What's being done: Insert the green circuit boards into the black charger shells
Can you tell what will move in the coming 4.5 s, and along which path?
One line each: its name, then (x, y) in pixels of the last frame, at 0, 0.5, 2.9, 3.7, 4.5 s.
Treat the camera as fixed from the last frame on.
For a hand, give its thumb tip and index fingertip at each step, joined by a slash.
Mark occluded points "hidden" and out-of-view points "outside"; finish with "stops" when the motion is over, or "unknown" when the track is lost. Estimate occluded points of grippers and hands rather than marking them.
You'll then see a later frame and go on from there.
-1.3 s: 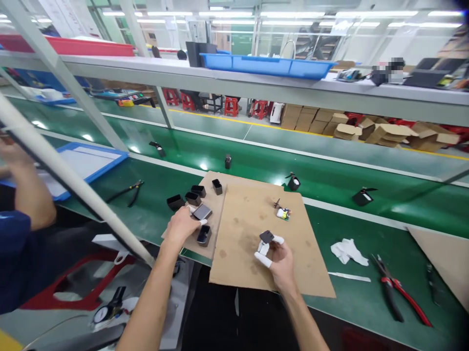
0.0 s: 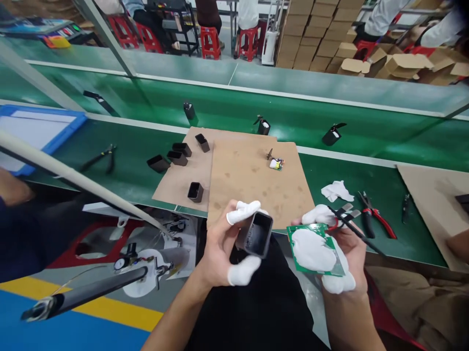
green circuit board with black plug cap: (317, 249) (297, 276) (242, 243) (247, 213) (238, 207)
black charger shell: (257, 234) (238, 251) (243, 256) (246, 232) (236, 226)
left hand: (256, 262)/(253, 213) (219, 229)/(240, 238) (224, 219)/(249, 243) (251, 251)/(239, 230) (236, 235)/(228, 223)
right hand: (329, 282)/(318, 221) (315, 306)/(297, 240) (235, 284)/(242, 229) (238, 237)/(249, 216) (247, 221)/(245, 213)

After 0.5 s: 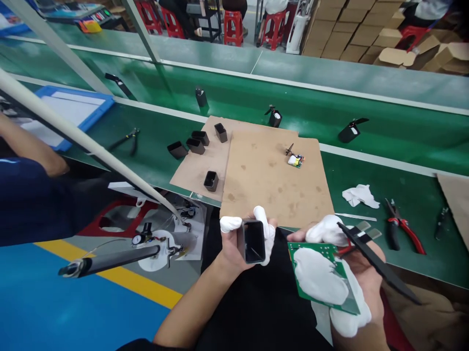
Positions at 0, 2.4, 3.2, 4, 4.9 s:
green circuit board with black plug cap: (324, 276) (261, 234) (265, 206) (258, 198) (254, 195)
black charger shell: (254, 242) (255, 247) (261, 224) (252, 217) (253, 210)
left hand: (239, 217)/(257, 230) (241, 209)/(264, 235) (265, 244)/(259, 221) (255, 225)/(245, 213) (253, 216)/(246, 211)
right hand: (346, 310)/(325, 239) (250, 273)/(263, 220) (255, 228)/(267, 208) (266, 213)/(263, 205) (263, 200)/(258, 198)

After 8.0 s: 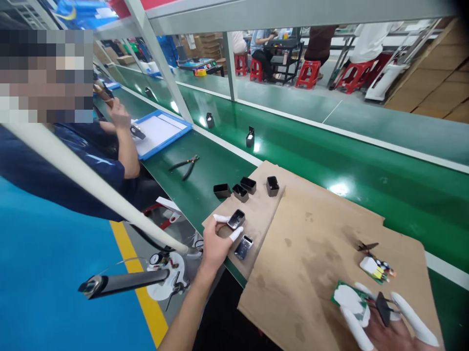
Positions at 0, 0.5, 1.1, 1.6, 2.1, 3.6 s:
green circuit board with black plug cap: hidden hidden (348, 298) outside outside outside
black charger shell: (240, 192) (239, 192) (253, 218) (299, 312) outside outside
left hand: (241, 227)/(230, 222) (243, 198)/(233, 189) (249, 235)/(247, 204) (286, 332)/(305, 293) outside outside

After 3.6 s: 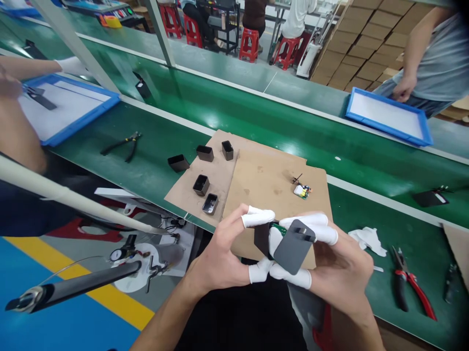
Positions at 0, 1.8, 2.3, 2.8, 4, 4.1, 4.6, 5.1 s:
green circuit board with black plug cap: (286, 244) (398, 318) (384, 298) (370, 278) (256, 222) (260, 223) (262, 234) (259, 232)
black charger shell: (264, 239) (399, 343) (376, 331) (354, 321) (268, 246) (265, 247) (249, 241) (245, 231)
right hand: (275, 264)/(291, 239) outside/(395, 298) unknown

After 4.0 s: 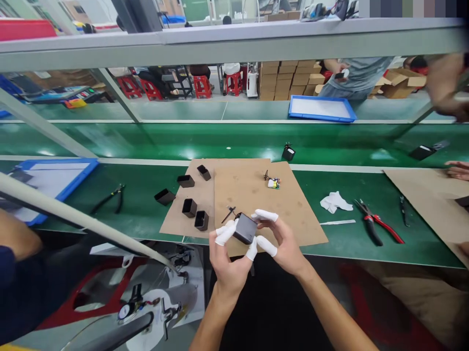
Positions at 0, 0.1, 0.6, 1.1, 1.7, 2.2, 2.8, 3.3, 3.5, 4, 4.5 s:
green circuit board with black plug cap: (232, 214) (238, 215) (245, 225) (242, 225) (262, 229) (262, 225) (254, 229) stops
black charger shell: (245, 228) (246, 231) (237, 235) (233, 229) (245, 234) (249, 236) (245, 238) stops
left hand: (251, 239)/(236, 227) (248, 242)/(243, 229) (239, 243)/(238, 234) (237, 239)/(232, 232) (251, 248)/(232, 244) (258, 249)/(238, 241) stops
right hand: (256, 238)/(257, 213) (250, 246)/(254, 216) (243, 227)/(244, 220) (242, 233)/(246, 216) (267, 241)/(272, 203) (263, 240)/(272, 201) (258, 245)/(263, 205) (255, 248)/(261, 206) (255, 247)/(261, 206) (256, 249)/(262, 209) (253, 248)/(258, 209)

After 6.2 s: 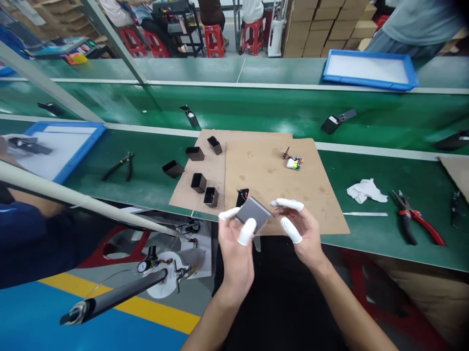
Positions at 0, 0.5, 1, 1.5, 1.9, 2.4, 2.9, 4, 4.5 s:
green circuit board with black plug cap: (243, 197) (257, 202) (256, 198) (274, 187) (273, 190) (272, 189) (287, 202) (287, 229) (280, 228)
black charger shell: (211, 197) (211, 197) (211, 197) (211, 197) (211, 197) (216, 200) (232, 204) (264, 227) (261, 227)
black charger shell: (253, 214) (248, 210) (246, 210) (248, 197) stops
left hand: (249, 218)/(243, 213) (250, 216)/(250, 207) (249, 214)/(250, 202) (251, 215)/(229, 198) (192, 202)/(185, 195) (221, 206)/(209, 190) (239, 211)/(218, 183) (273, 231)/(266, 198) (270, 232)/(263, 198)
right hand: (279, 220)/(279, 203) (258, 203)/(264, 186) (258, 203)/(268, 185) (268, 198)/(291, 170) (267, 202)/(281, 186) (265, 199)/(280, 185) (287, 214)/(291, 178) (282, 250)/(292, 217) (279, 250)/(282, 214)

